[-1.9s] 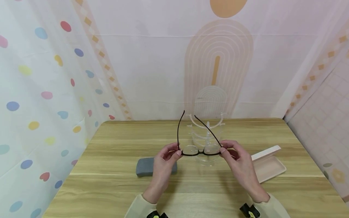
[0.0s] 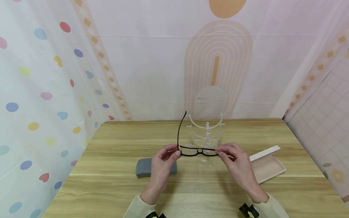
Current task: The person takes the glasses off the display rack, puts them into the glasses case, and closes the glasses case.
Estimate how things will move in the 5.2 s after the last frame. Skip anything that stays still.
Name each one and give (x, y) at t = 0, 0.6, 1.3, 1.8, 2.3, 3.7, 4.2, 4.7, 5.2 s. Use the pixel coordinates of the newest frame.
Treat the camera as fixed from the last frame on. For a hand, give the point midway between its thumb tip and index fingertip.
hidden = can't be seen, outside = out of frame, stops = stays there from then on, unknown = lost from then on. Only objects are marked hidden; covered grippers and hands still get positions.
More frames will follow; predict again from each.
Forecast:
black-framed glasses: (200, 152) (198, 152) (199, 153) (200, 153) (200, 154) (201, 157) (213, 159) (231, 160) (245, 161)
left hand: (171, 149) (170, 148) (173, 149) (174, 151) (174, 153) (175, 158) (186, 158) (202, 158) (216, 160)
right hand: (208, 150) (207, 150) (208, 151) (208, 151) (208, 151) (210, 152) (225, 152) (241, 152) (253, 151)

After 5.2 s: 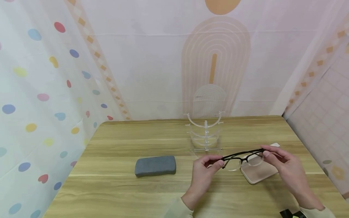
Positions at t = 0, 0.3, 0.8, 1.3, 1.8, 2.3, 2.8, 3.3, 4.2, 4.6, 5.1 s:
black-framed glasses: (244, 159) (252, 161) (262, 163) (265, 163) (266, 164) (263, 163) (261, 165) stops
left hand: (215, 159) (223, 161) (233, 164) (237, 165) (238, 167) (236, 165) (234, 164) (233, 163) (230, 152) (234, 150) (238, 156)
right hand: (252, 150) (259, 150) (268, 151) (270, 150) (268, 151) (269, 155) (269, 158) (269, 160) (275, 148) (271, 149) (269, 157)

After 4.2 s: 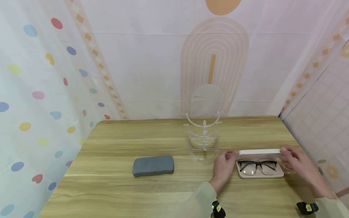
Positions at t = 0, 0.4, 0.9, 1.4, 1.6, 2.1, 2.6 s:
left hand: (228, 152) (232, 150) (235, 156) (236, 164) (236, 166) (235, 169) unknown
right hand: (272, 148) (268, 149) (266, 156) (268, 163) (267, 164) (267, 168) unknown

